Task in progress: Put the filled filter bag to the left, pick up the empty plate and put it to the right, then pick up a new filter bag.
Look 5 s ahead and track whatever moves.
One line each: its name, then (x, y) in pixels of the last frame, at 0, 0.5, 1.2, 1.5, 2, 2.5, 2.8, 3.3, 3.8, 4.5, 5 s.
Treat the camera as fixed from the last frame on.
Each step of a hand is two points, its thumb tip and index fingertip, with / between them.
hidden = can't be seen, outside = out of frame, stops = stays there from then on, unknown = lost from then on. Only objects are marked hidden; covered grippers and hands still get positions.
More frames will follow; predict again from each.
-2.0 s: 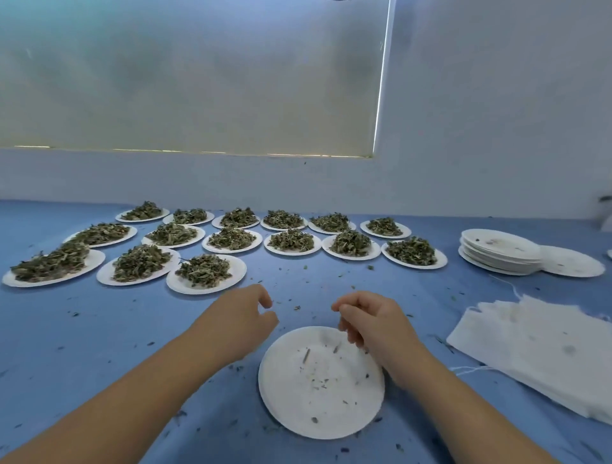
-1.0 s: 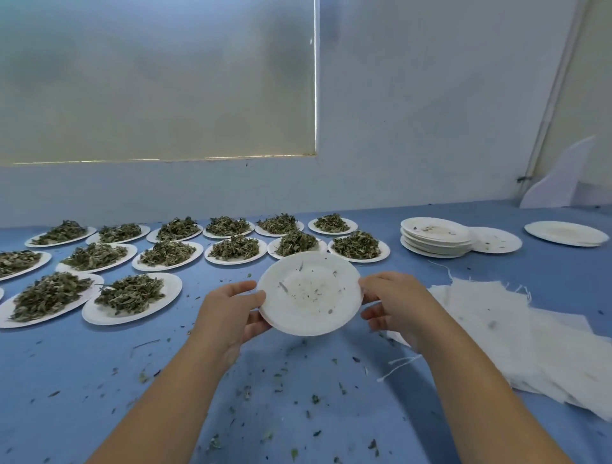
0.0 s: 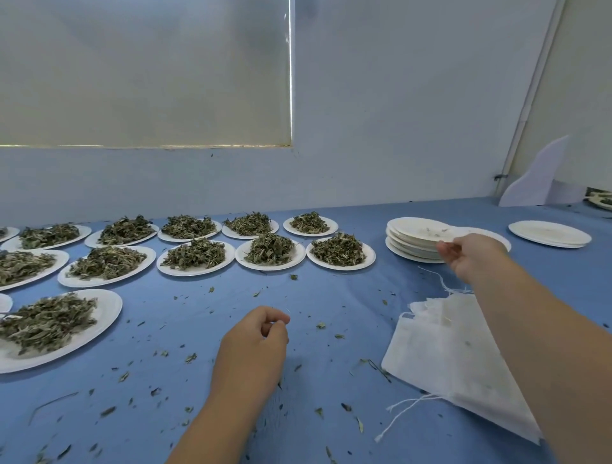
white drawstring filter bag: (430, 349) (430, 349) (439, 361) (399, 347) (130, 362) (184, 379) (193, 371) (217, 353) (293, 306) (300, 305) (284, 298)
white paper plate with dried herbs: (50, 329) (50, 329) (50, 329) (50, 329) (50, 329) (50, 329) (47, 328) (53, 323) (135, 359) outside outside
left hand: (274, 322)/(290, 318) (276, 325)/(292, 322) (201, 321)/(223, 317) (79, 373)/(101, 371) outside outside outside outside (61, 381)/(59, 380) (134, 445)/(150, 438) (159, 322)/(171, 328)
right hand: (447, 244)/(446, 240) (448, 243)/(446, 245) (469, 372)/(479, 377) (390, 328)/(399, 343) (165, 317)/(156, 329) (207, 336)/(197, 344) (213, 330)/(208, 331) (234, 311)/(230, 316) (305, 283)/(304, 285) (316, 284)/(312, 283) (297, 276)/(297, 273)

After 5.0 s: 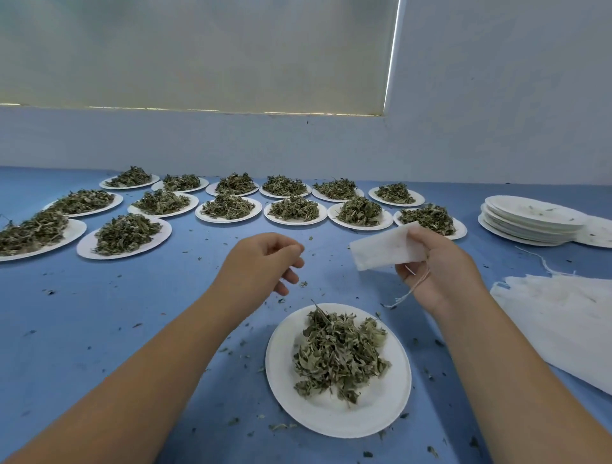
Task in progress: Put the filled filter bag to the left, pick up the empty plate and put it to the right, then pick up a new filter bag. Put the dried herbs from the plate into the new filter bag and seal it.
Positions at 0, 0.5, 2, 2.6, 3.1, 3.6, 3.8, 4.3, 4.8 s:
white drawstring filter bag: (387, 248) (293, 186) (290, 266) (289, 263) (294, 267) (289, 271) (288, 269) (287, 259) (280, 259)
left hand: (296, 246)/(303, 252) (291, 233)/(287, 217) (279, 261)/(276, 271) (293, 271)/(277, 280) (300, 278)/(282, 284) (272, 269)/(266, 272) (266, 259)/(260, 258) (263, 253)/(269, 245) (263, 256)/(267, 261)
right hand: (404, 229)/(403, 227) (316, 173)/(309, 165) (289, 260)/(288, 252) (287, 274)/(283, 244) (301, 270)/(291, 242) (305, 277)/(291, 247) (305, 278)/(292, 252) (303, 270)/(298, 240) (330, 275)/(329, 277)

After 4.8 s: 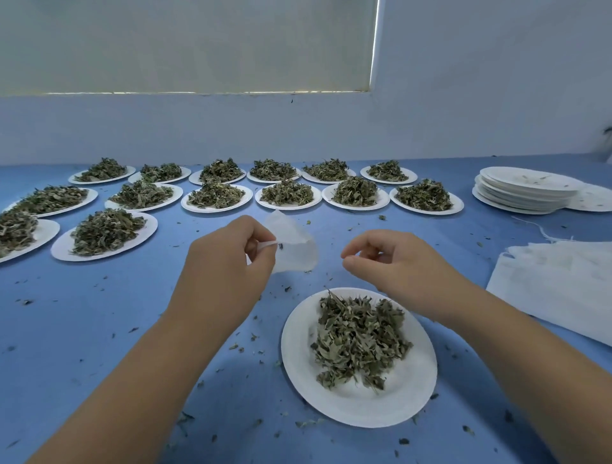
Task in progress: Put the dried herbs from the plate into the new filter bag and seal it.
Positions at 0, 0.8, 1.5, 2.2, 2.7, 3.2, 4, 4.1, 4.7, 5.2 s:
white drawstring filter bag: (288, 245) (290, 262) (303, 266) (317, 268) (321, 269) (319, 270) (318, 266) (318, 266) (319, 273) (324, 276)
clump of dried herbs: hidden (360, 310) (359, 279) (347, 284) (338, 290) (337, 286) (325, 272) (326, 273) (324, 279) (327, 279)
left hand: (269, 243)/(274, 248) (268, 258)/(272, 267) (280, 261)/(286, 268) (308, 266)/(311, 275) (316, 268)/(319, 278) (316, 272)/(319, 282) (296, 253)/(300, 263) (295, 252)/(299, 264) (304, 260)/(306, 271) (306, 260)/(308, 271)
right hand: (343, 258)/(341, 260) (337, 314)/(321, 296) (344, 278)/(331, 277) (333, 274)/(328, 276) (320, 281)/(324, 287) (324, 298)/(315, 290) (321, 279)/(336, 228) (318, 297)/(331, 235) (335, 284)/(334, 276) (341, 261)/(335, 261)

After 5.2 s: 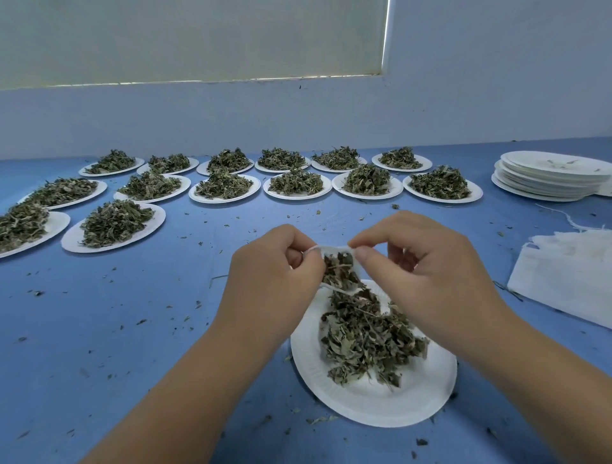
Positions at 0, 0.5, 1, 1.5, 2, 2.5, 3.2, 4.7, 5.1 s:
white drawstring filter bag: (335, 267) (321, 253) (331, 259) (322, 255) (319, 255) (332, 266) (329, 258) (313, 256) (320, 265)
clump of dried herbs: (338, 271) (324, 254) (331, 263) (320, 255) (319, 254) (320, 257) (320, 261) (299, 258) hidden
clump of dried herbs: hidden hidden hidden hidden hidden hidden hidden (364, 299) (368, 264)
left hand: (315, 250)/(318, 262) (297, 237)/(301, 250) (313, 246)/(318, 258) (301, 239)/(308, 250) (299, 236)/(307, 245) (321, 244)/(342, 236) (308, 234)/(331, 234) (285, 230)/(302, 223) (299, 241)/(315, 235)
right hand: (354, 251)/(347, 252) (341, 274)/(345, 261) (337, 262)/(330, 270) (326, 292)/(318, 269) (325, 295)/(315, 262) (322, 302)/(316, 282) (339, 273)/(324, 266) (354, 308)/(332, 295) (364, 271)/(355, 253)

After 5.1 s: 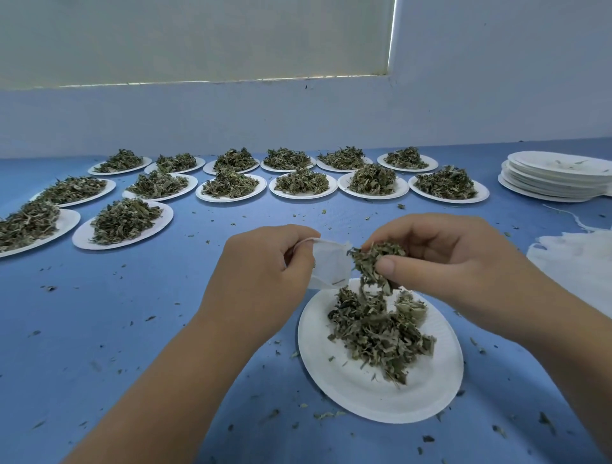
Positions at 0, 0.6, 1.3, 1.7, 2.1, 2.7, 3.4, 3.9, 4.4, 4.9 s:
white drawstring filter bag: (327, 263) (347, 270) (346, 261) (343, 263) (347, 262) (334, 261) (319, 250) (320, 251) (332, 256) (353, 275)
clump of dried herbs: (376, 262) (361, 270) (346, 266) (344, 265) (348, 268) (330, 265) (316, 256) (317, 256) (328, 262) hidden
clump of dried herbs: hidden hidden hidden hidden hidden hidden (387, 342) (389, 322) (391, 274) (373, 272)
left hand: (307, 239)/(322, 233) (338, 256)/(353, 258) (324, 240)/(351, 247) (326, 242)/(351, 242) (336, 249)/(362, 246) (310, 230)/(337, 233) (291, 225)/(314, 219) (291, 223)/(314, 220) (305, 229)/(321, 222) (339, 249)/(349, 239)
right hand: (372, 269)/(363, 251) (349, 283)/(349, 263) (376, 244)/(371, 239) (359, 273)/(359, 270) (354, 274)/(341, 284) (371, 283)/(364, 258) (375, 367)/(336, 323) (371, 335)/(362, 327) (389, 282)/(380, 269) (366, 279)/(358, 274)

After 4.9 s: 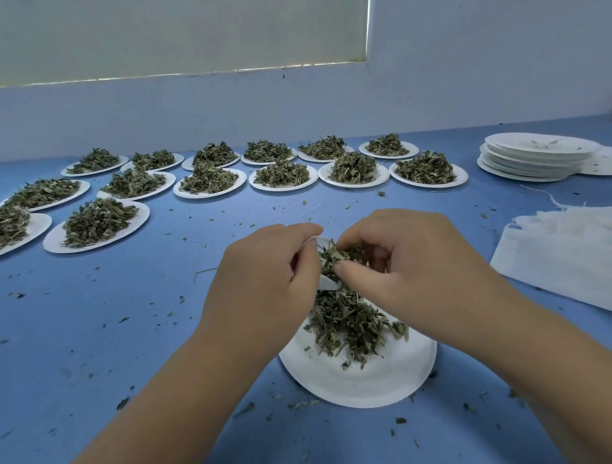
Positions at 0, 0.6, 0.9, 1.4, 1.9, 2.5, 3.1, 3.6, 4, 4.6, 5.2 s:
white drawstring filter bag: (324, 264) (328, 268) (329, 268) (317, 261) (323, 260) (301, 250) (304, 255) (306, 254) (290, 247) (280, 244) (291, 258)
clump of dried herbs: (342, 259) (331, 265) (332, 269) (321, 263) (324, 258) (301, 246) (297, 253) (290, 245) (284, 239) (274, 239) (286, 255)
left hand: (308, 238)/(319, 227) (317, 240)/(331, 231) (312, 241)/(331, 234) (294, 229)/(320, 230) (309, 240)/(336, 237) (279, 221)/(305, 211) (285, 224)/(311, 218) (297, 231)/(322, 226) (262, 213)/(285, 211) (253, 213)/(272, 205) (274, 224)/(287, 234)
right hand: (335, 266)/(329, 262) (324, 272)/(330, 263) (323, 268)/(336, 272) (331, 270)/(320, 245) (321, 265)/(324, 270) (345, 276)/(308, 269) (336, 283)/(298, 276) (324, 281)/(301, 284) (359, 270)/(343, 250) (345, 342)/(313, 309) (353, 316)/(337, 316)

